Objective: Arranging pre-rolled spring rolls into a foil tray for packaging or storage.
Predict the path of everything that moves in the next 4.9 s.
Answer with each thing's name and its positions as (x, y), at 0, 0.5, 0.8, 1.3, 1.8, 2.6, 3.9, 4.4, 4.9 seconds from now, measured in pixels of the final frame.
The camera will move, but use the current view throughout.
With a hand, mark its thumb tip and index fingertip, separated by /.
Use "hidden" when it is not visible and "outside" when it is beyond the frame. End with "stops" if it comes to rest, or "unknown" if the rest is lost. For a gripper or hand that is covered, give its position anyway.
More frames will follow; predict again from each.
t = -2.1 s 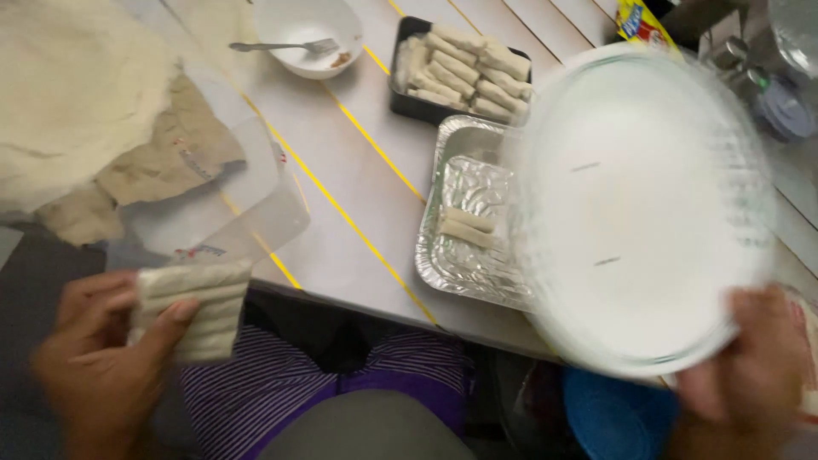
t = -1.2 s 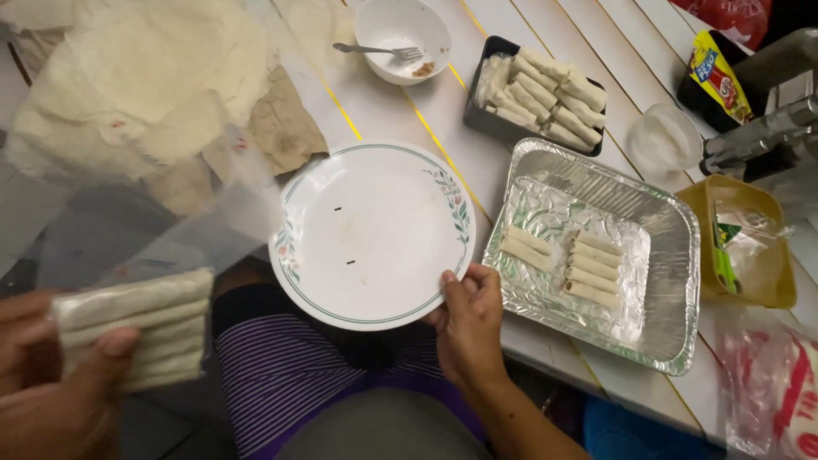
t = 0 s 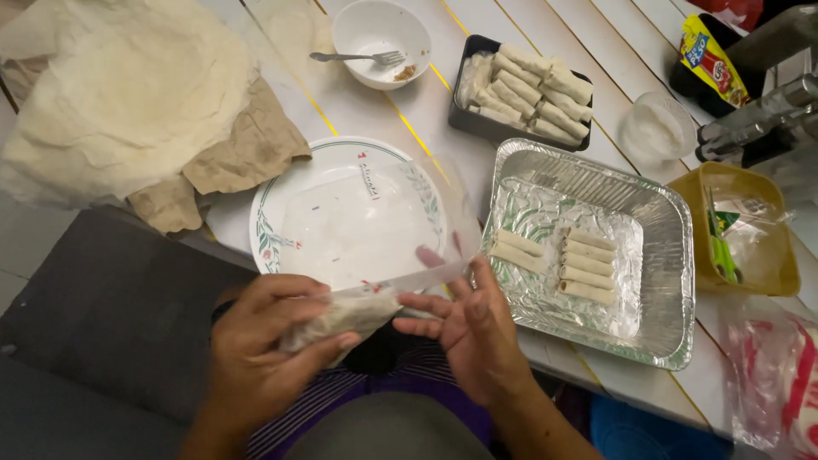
clear rectangular plastic container: (381, 230) (413, 234) (396, 239) (384, 267) (396, 260) (383, 255) (331, 242) (269, 228) (246, 173)
plastic-wrapped pack of spring rolls: (343, 319) (383, 339) (346, 356) (368, 281) (393, 275) (374, 270) (326, 268) (274, 255) (260, 209)
left hand: (354, 338)/(330, 310) (400, 364)/(389, 331) (347, 363)/(331, 338) (388, 278)/(372, 263) (401, 266)/(379, 233) (354, 333)/(331, 262) (290, 323)/(281, 316) (250, 317)/(230, 304) (236, 266)/(214, 251)
right hand: (477, 299)/(455, 241) (466, 269)/(485, 218) (447, 276)/(475, 213) (437, 273)/(444, 229) (457, 244)/(451, 215) (459, 231)/(448, 207) (413, 320)/(390, 321) (376, 303)/(356, 325) (391, 297)/(368, 325)

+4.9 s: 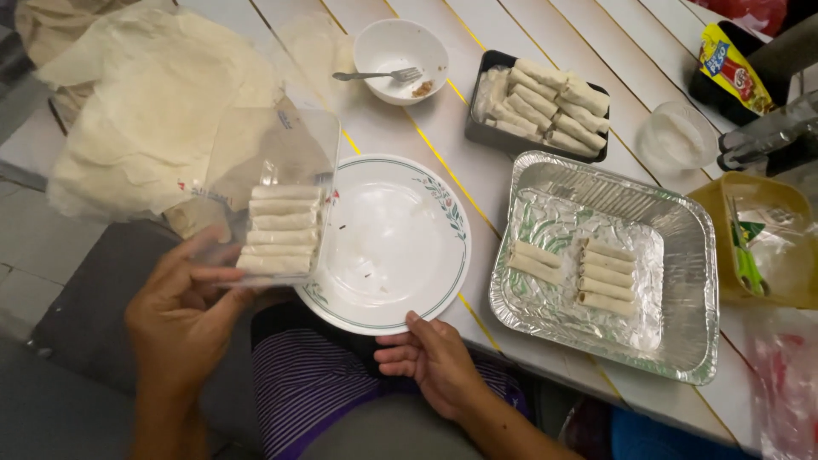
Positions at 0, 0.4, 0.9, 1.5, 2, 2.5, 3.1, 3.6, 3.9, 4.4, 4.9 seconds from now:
clear rectangular plastic container: (268, 195) (279, 156) (257, 156) (217, 155) (252, 159) (222, 161) (259, 123) (323, 67) (338, 76) (347, 87) (354, 83)
plastic-wrapped pack of spring rolls: (281, 230) (289, 191) (273, 192) (238, 190) (263, 195) (233, 199) (266, 161) (324, 99) (336, 107) (347, 112) (351, 108)
white bowl with a fork: (400, 61) (400, 61) (400, 61) (400, 61) (400, 61) (400, 61) (410, 38) (426, 25) (427, 24) (436, 30) (436, 30)
left hand: (259, 285)/(238, 271) (273, 237)/(250, 226) (259, 239)/(239, 229) (233, 242)/(203, 234) (248, 248)/(225, 232) (220, 259)/(193, 244) (249, 213)/(229, 197) (313, 141)/(295, 135) (329, 138)/(313, 134) (316, 138)/(312, 120) (301, 159)/(285, 129)
right hand: (407, 313)/(384, 340) (408, 375)/(397, 359) (397, 356)/(392, 332) (404, 282)/(398, 263) (377, 166)/(376, 155) (380, 100)/(387, 93) (392, 74)/(410, 68) (408, 67)/(425, 53) (423, 66)/(429, 53) (441, 58)/(455, 35) (593, 145)/(595, 101)

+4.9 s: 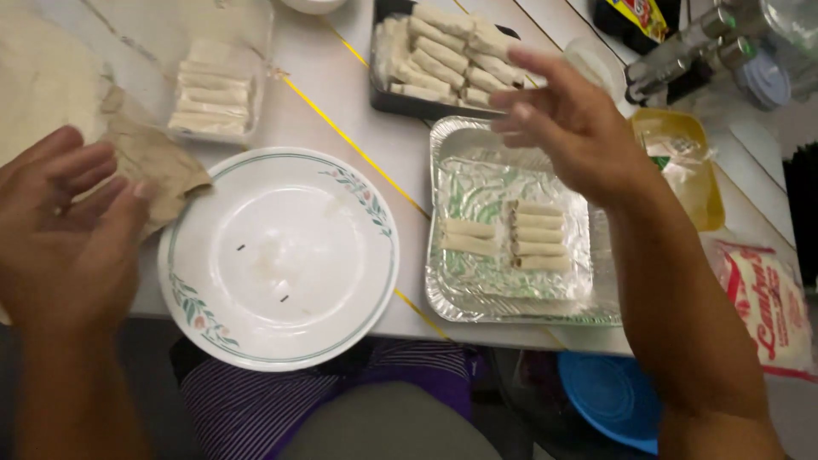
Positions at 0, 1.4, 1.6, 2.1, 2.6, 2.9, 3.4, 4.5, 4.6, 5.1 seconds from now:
uncooked spring roll: hidden (495, 35) (495, 35) (495, 35) (495, 35) (495, 35) hidden (491, 46) (500, 96) (466, 198)
left hand: (148, 185)/(105, 149) (211, 276)/(186, 257) (255, 285)/(236, 262) (444, 348)/(450, 333) (453, 345)/(461, 334) (450, 349)/(458, 337) (432, 358)/(439, 342) (429, 353)/(434, 336) (431, 351)/(433, 335) (439, 360)/(444, 339)
right hand: (514, 116)/(510, 59) (587, 194)/(582, 169) (603, 203)/(611, 175) (561, 187)/(565, 165) (505, 104)/(511, 76) (475, 54)/(477, 27) (450, 32)/outside (499, 69)/(500, 33) (516, 114)/(512, 84) (475, 208)/(469, 179)

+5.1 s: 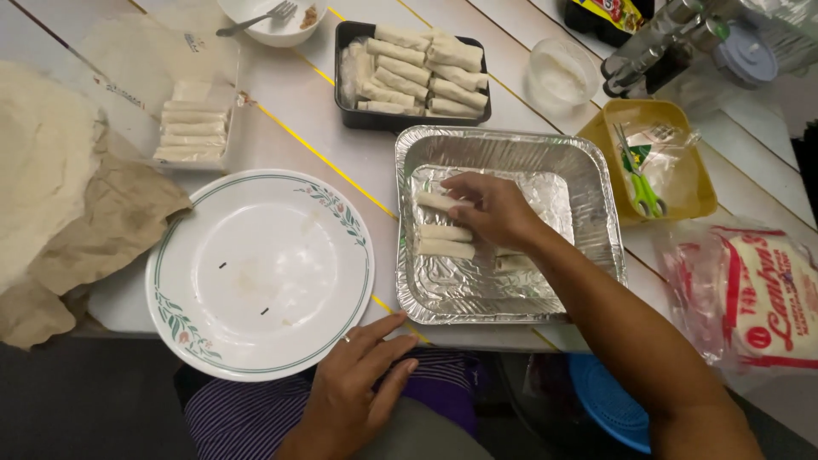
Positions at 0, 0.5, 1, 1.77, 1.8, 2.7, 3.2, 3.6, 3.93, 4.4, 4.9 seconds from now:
uncooked spring roll: (441, 203) (446, 211) (446, 211) (445, 207) (445, 207) (460, 188) (517, 189) (521, 197) stops
left hand: (411, 360)/(413, 339) (421, 349)/(422, 325) (426, 325)/(440, 311) (419, 313)/(431, 303) (419, 313)/(431, 303) (420, 315)/(431, 302) (409, 312)/(423, 298) stops
right hand: (453, 212)/(445, 185) (482, 188)/(465, 168) (496, 181)/(482, 164) (450, 198)/(446, 186) (450, 196)/(447, 186) (469, 190)/(459, 188) (525, 196)/(518, 188) stops

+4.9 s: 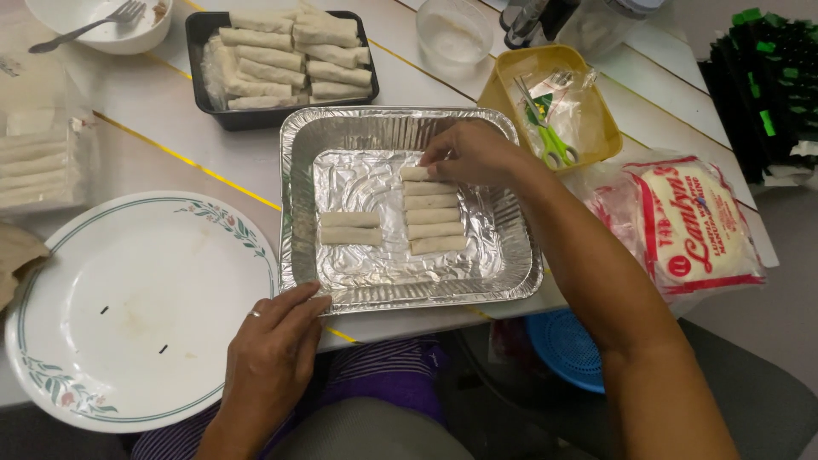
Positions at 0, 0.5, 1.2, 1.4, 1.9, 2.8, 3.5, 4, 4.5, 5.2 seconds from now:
uncooked spring roll: (256, 40) (256, 40) (253, 40) (252, 41) (250, 41) (425, 144) (422, 157) stops
left hand: (316, 318)/(326, 299) (326, 320)/(326, 298) (319, 324)/(318, 307) (316, 326)/(318, 308) (313, 324)/(312, 307) (306, 323)/(305, 302) (316, 324)/(315, 304) stops
right hand: (427, 171)/(423, 167) (370, 126)/(370, 121) (258, 56)/(235, 28) (252, 56)/(234, 26) (253, 48)/(242, 38) (420, 150)/(415, 136) (416, 158)/(408, 152) (455, 114)/(443, 110) (463, 119)/(450, 114) (409, 102)/(403, 86)

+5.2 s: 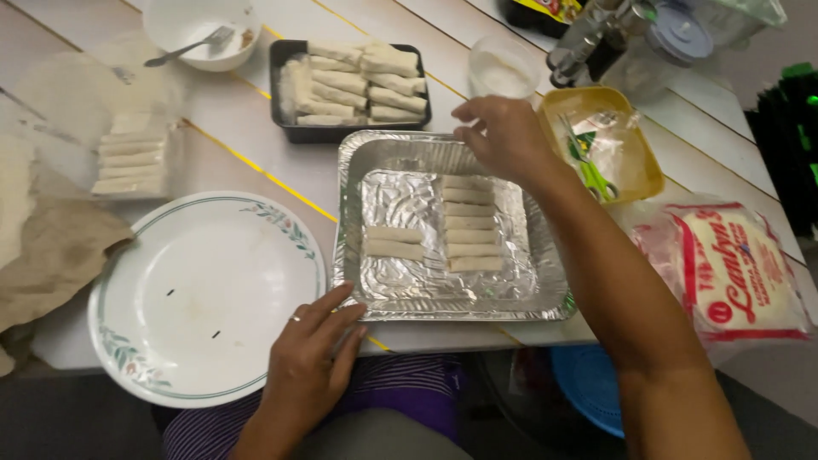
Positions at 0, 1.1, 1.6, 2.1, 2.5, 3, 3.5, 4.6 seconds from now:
uncooked spring roll: (339, 80) (339, 80) (332, 79) (335, 80) (353, 100) (393, 214) stops
left hand: (360, 329)/(361, 307) (347, 327)/(348, 309) (347, 324)/(346, 306) (347, 324)/(346, 306) (344, 320)/(344, 303) (348, 320)/(348, 301) stops
right hand: (459, 130)/(455, 115) (352, 80)/(344, 80) (340, 82)/(326, 68) (338, 88)/(328, 63) (362, 116)/(351, 88) (393, 222)/(385, 205) (393, 213)/(382, 209) (393, 205)/(384, 198)

